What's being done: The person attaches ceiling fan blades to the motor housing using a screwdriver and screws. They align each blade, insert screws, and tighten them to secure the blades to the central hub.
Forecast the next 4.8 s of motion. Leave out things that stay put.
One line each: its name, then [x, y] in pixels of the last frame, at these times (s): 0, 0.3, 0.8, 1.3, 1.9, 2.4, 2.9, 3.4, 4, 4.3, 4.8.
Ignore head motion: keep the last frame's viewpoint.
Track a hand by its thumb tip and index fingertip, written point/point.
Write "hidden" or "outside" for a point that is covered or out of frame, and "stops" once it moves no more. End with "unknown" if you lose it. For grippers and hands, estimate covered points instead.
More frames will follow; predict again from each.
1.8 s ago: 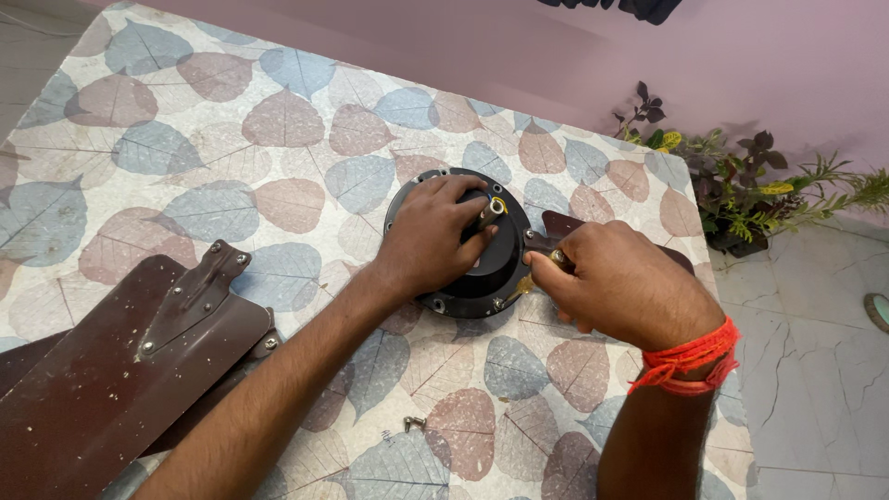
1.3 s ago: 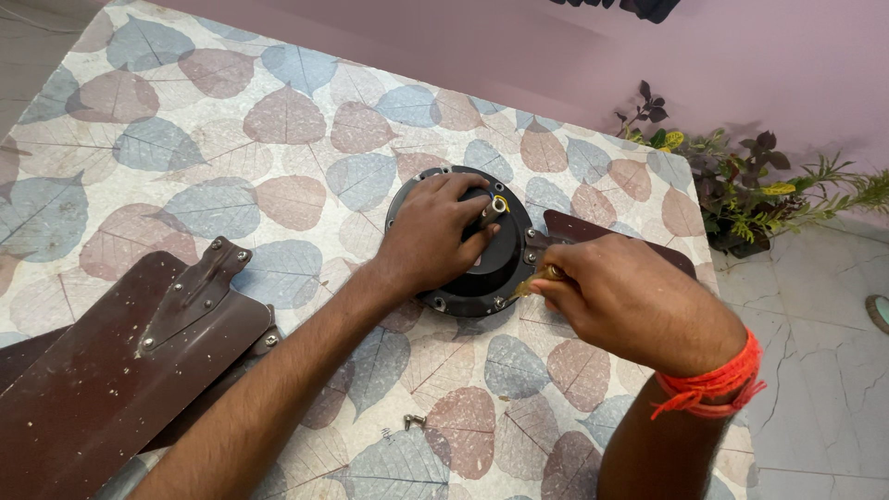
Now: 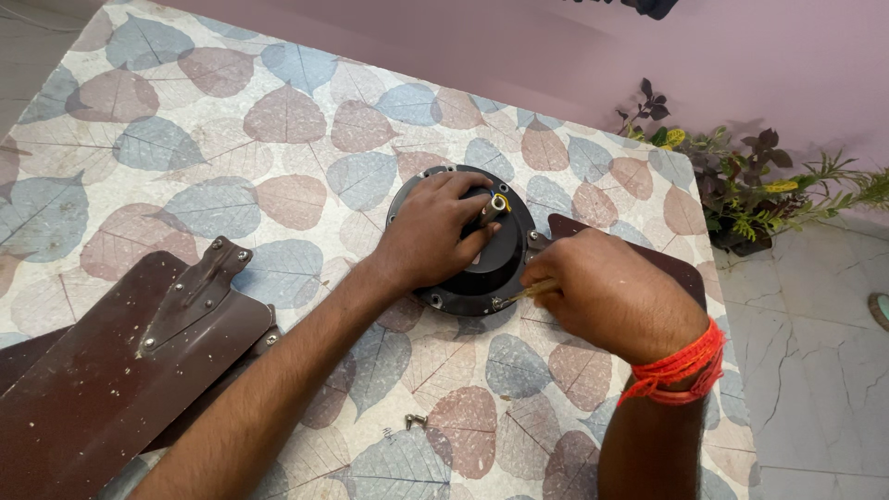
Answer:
yellow-handled screwdriver: [536, 289] [523, 292] [521, 288] [531, 284] [536, 283] [530, 287] [504, 296] [640, 217] [509, 302] [501, 322] [494, 329]
right hand: [533, 302]/[534, 299] [522, 289]/[516, 271] [517, 257]/[519, 253] [537, 263]/[550, 263] [517, 292]/[513, 260] [503, 307]/[504, 265] [507, 304]/[516, 281] [621, 246]/[628, 205] [501, 301]/[504, 285] [501, 319]/[505, 308] [495, 326]/[502, 319]

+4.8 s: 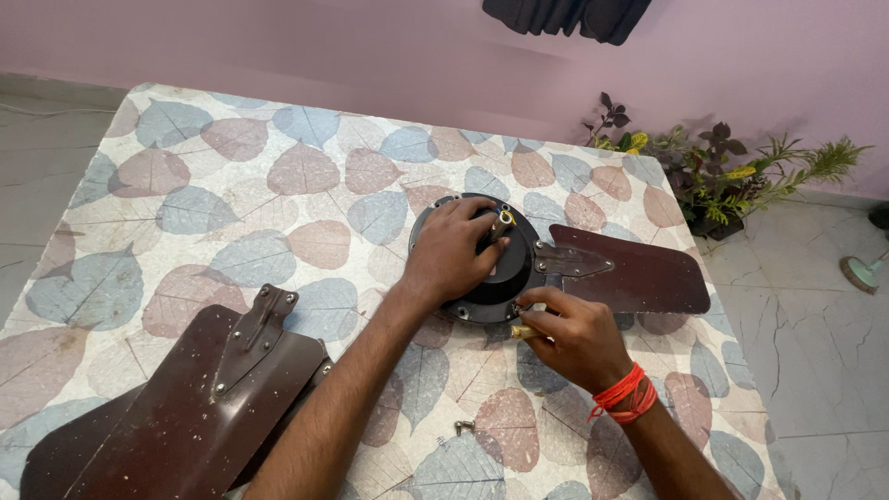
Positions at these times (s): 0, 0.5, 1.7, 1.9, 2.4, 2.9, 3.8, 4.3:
yellow-handled screwdriver: [521, 332] [480, 402] [459, 415] [462, 411] [496, 369] [735, 289] [808, 280] [551, 303]
brown fan blade: [628, 272] [628, 272] [628, 272] [628, 272] [628, 272] [623, 298] [558, 427] [539, 422]
small metal screw: [517, 308] [465, 372] [441, 406] [444, 405] [455, 426] stops
small metal screw: [540, 265] [540, 265] [540, 265] [540, 265] [540, 265] [537, 274] [501, 317] [495, 319]
small metal screw: [539, 246] [539, 246] [539, 246] [539, 246] [539, 246] [537, 255] [523, 308] [520, 311]
left hand: [506, 242]/[494, 224] [502, 239]/[495, 218] [499, 237]/[493, 216] [499, 238]/[493, 218] [500, 238]/[491, 217] [502, 257]/[490, 229] [494, 257]/[498, 232] [509, 265]/[489, 239]
right hand: [521, 329]/[527, 322] [479, 393]/[481, 381] [455, 416]/[449, 404] [457, 413]/[451, 401] [483, 367]/[487, 361] [740, 258]/[729, 256] [810, 295]/[818, 247] [548, 315]/[532, 297]

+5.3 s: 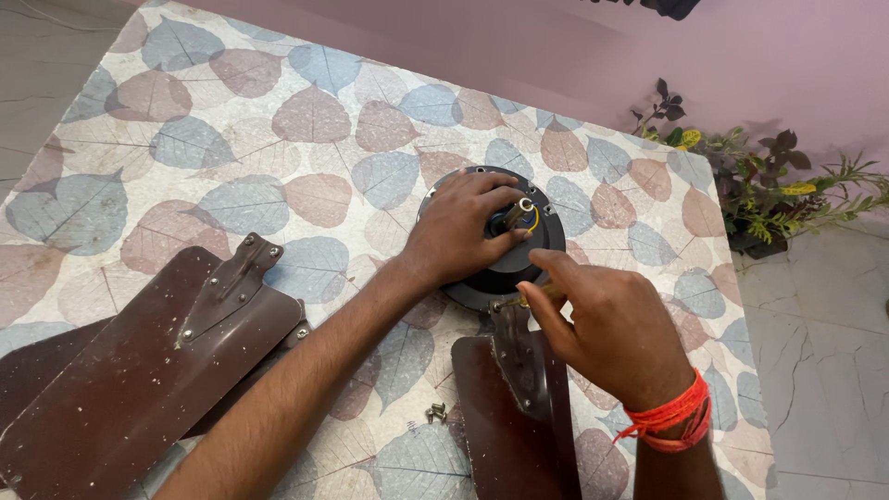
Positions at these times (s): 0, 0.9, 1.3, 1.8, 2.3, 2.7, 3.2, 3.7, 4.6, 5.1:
yellow-handled screwdriver: [545, 293] [513, 300] [524, 297] [537, 293] [526, 292] [528, 292] [538, 292] [532, 297] stops
left hand: [527, 236]/[518, 198] [523, 238]/[517, 199] [524, 236]/[515, 197] [524, 236]/[515, 198] [524, 236]/[516, 199] [524, 236]/[515, 198] [523, 235]/[514, 198] [532, 255]/[519, 173] [513, 325]/[518, 302] [516, 327]/[520, 302]
right hand: [524, 290]/[534, 260] [524, 313]/[525, 302] [513, 326]/[507, 309] [530, 301]/[537, 265] [539, 287]/[537, 253] [542, 304]/[543, 288] [568, 300]/[566, 288] [561, 311]/[553, 303] [548, 325]/[555, 297] [550, 317]/[560, 297]

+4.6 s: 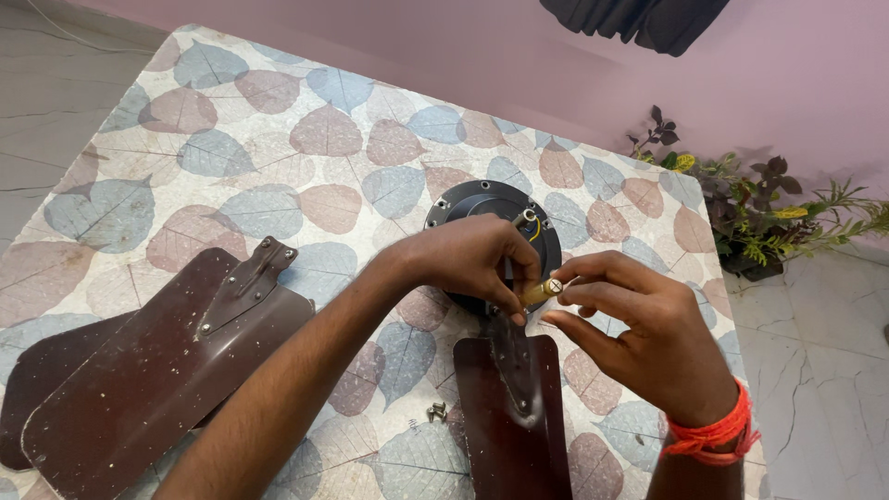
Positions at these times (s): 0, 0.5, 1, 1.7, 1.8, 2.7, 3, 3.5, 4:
yellow-handled screwdriver: [538, 293] [540, 299] [540, 295] [542, 292] [539, 292] [539, 294] [537, 287] [541, 297] [588, 297]
left hand: [516, 324]/[521, 302] [520, 325]/[523, 302] [524, 328]/[525, 304] [526, 323]/[542, 294] [521, 320]/[533, 296] [515, 317]/[524, 295] [518, 316]/[504, 295] [490, 319]/[512, 303] [491, 311]/[505, 312]
right hand: [550, 320]/[557, 295] [552, 312]/[562, 294] [549, 309]/[562, 292] [565, 302]/[563, 292] [565, 299]/[563, 291] [546, 305]/[556, 299] [546, 302]/[564, 294] [565, 305]/[571, 307] [614, 305]/[633, 297]

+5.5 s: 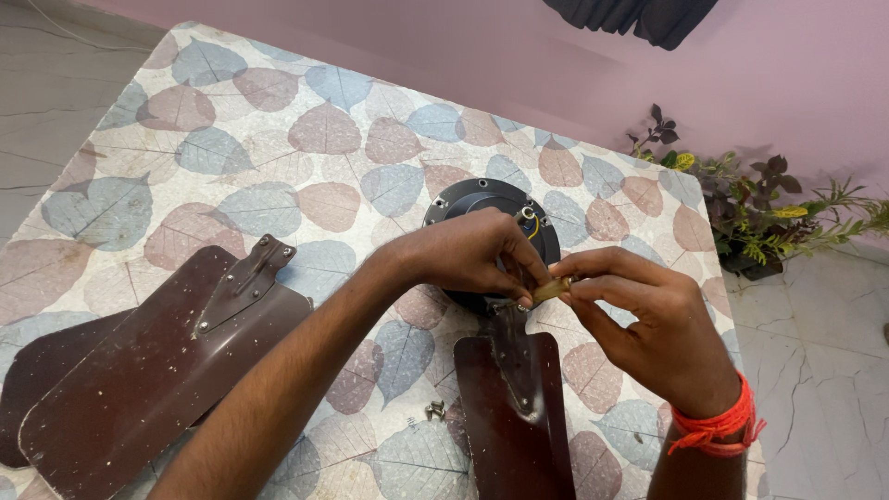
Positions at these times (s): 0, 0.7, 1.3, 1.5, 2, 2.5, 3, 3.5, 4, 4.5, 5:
yellow-handled screwdriver: [545, 292] [545, 292] [545, 294] [546, 293] [576, 295] [582, 296] [587, 294] [594, 296] [591, 294] [589, 292] [582, 274]
small metal screw: hidden hidden hidden hidden [496, 309] [497, 310] [500, 291] [422, 381] [413, 393] [416, 394] [444, 381]
left hand: [527, 307]/[545, 291] [521, 317]/[531, 295] [521, 318]/[530, 301] [522, 318]/[529, 302] [493, 302]/[512, 297] [491, 300]/[500, 301] [488, 289]/[490, 287] [412, 378]/[418, 368] [407, 391]/[417, 384] [414, 390]/[419, 380] [445, 378]/[471, 355]
right hand: [565, 305]/[561, 295] [559, 307]/[566, 300] [553, 308]/[564, 294] [553, 301]/[573, 296] [595, 292]/[611, 289] [606, 292]/[624, 292] [614, 289]/[632, 289] [625, 284]/[643, 283] [622, 281]/[640, 278] [619, 279]/[635, 273] [605, 264]/[621, 257]

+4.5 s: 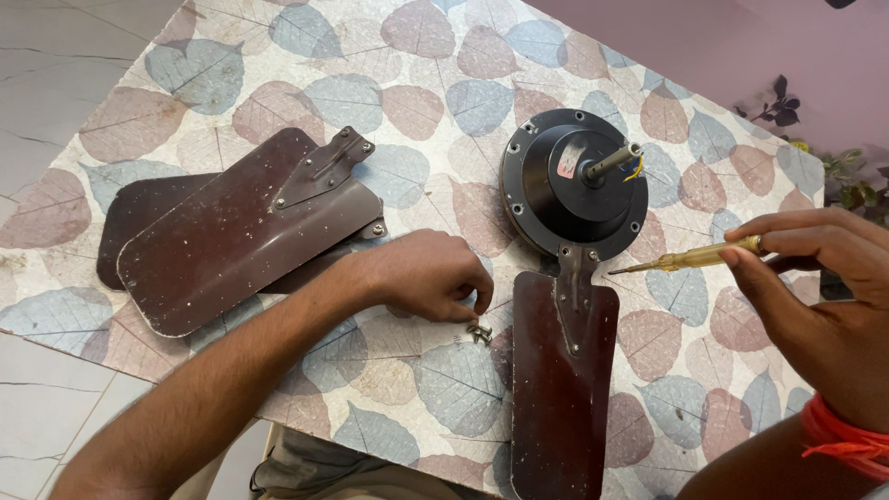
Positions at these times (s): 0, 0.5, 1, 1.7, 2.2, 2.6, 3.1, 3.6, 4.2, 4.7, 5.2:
yellow-handled screwdriver: [688, 258] [688, 235] [672, 240] [666, 240] [666, 234] [657, 234] [646, 237] [645, 241] [655, 250] stops
brown fan blade: [561, 383] [561, 383] [561, 383] [560, 368] stops
small metal screw: [472, 324] [509, 316] stops
left hand: [467, 320]/[472, 313] [502, 316]/[534, 299] [489, 376]/[568, 295] [549, 314]/[582, 252] [544, 267]/[580, 248] [542, 265]/[582, 244] [540, 272]/[589, 247] [548, 257]/[590, 244] stops
right hand: [730, 250]/[752, 246] [721, 229]/[743, 224] [697, 240]/[712, 230] [693, 238]/[703, 227] [684, 236]/[699, 226] [670, 230]/[691, 226] [657, 227]/[657, 229] [644, 226]/[648, 215] [641, 255]/[644, 245] [638, 246]/[646, 232] [645, 247]/[650, 232]

